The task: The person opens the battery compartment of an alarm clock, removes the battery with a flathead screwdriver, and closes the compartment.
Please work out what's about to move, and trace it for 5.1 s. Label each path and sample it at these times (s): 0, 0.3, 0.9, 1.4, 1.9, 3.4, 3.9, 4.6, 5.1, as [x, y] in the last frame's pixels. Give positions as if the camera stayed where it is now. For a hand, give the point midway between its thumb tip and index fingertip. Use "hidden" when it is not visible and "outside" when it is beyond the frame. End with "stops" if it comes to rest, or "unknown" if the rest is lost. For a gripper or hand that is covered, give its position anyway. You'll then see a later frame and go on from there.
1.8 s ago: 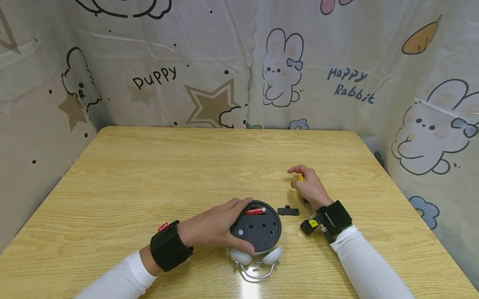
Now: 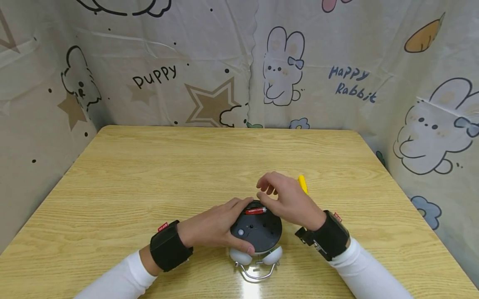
right hand: [253, 191] [250, 196] [246, 202] [247, 205] [245, 210] [245, 210] [248, 210] stops

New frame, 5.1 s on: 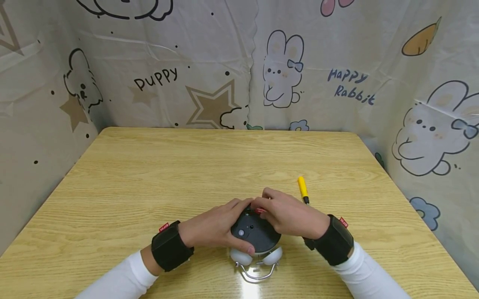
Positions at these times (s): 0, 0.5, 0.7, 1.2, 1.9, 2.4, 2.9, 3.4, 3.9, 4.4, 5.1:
red AA battery: [260, 211] [260, 211] [261, 210] [264, 209] [275, 198] [285, 190] [288, 186] [289, 188] stops
right hand: [251, 211] [253, 211] [252, 211] [255, 211] [267, 198] [276, 191] stops

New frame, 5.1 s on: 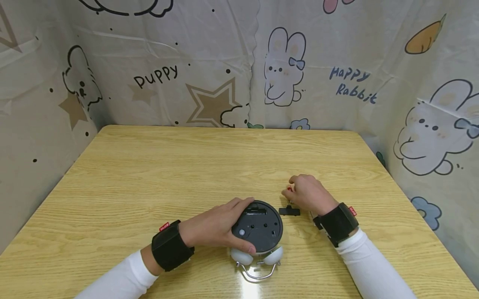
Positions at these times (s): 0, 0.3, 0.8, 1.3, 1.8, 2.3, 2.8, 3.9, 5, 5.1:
right hand: [280, 189] [280, 186] [278, 187] [275, 201] [277, 209] [279, 208] [277, 206] [275, 210] [273, 206] [273, 205]

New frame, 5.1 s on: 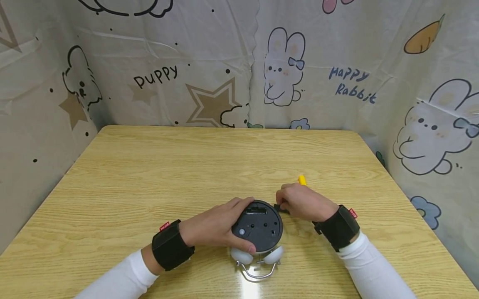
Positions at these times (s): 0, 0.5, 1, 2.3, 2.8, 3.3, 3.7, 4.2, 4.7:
black battery cover: [281, 208] [281, 204] [279, 200] [262, 203] [256, 207] [255, 211] stops
right hand: [273, 205] [273, 200] [271, 195] [256, 199] [249, 203] [246, 204] stops

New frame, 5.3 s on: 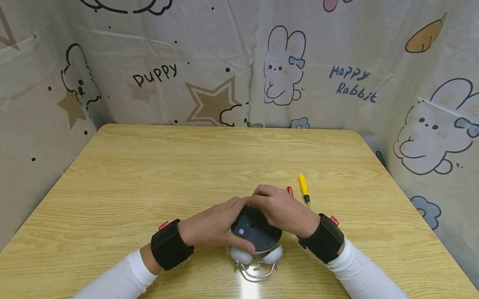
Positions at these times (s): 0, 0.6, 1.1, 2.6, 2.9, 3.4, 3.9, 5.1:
right hand: [246, 203] [246, 204] [246, 202] [246, 208] [246, 209] [246, 211] stops

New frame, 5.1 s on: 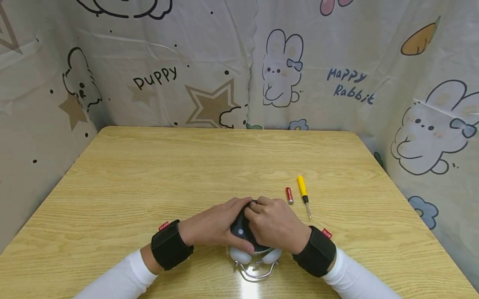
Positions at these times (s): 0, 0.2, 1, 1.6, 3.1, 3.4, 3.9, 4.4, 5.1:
right hand: [243, 214] [243, 214] [243, 214] [243, 214] [258, 221] [266, 224] [267, 234] [266, 231] [268, 227]

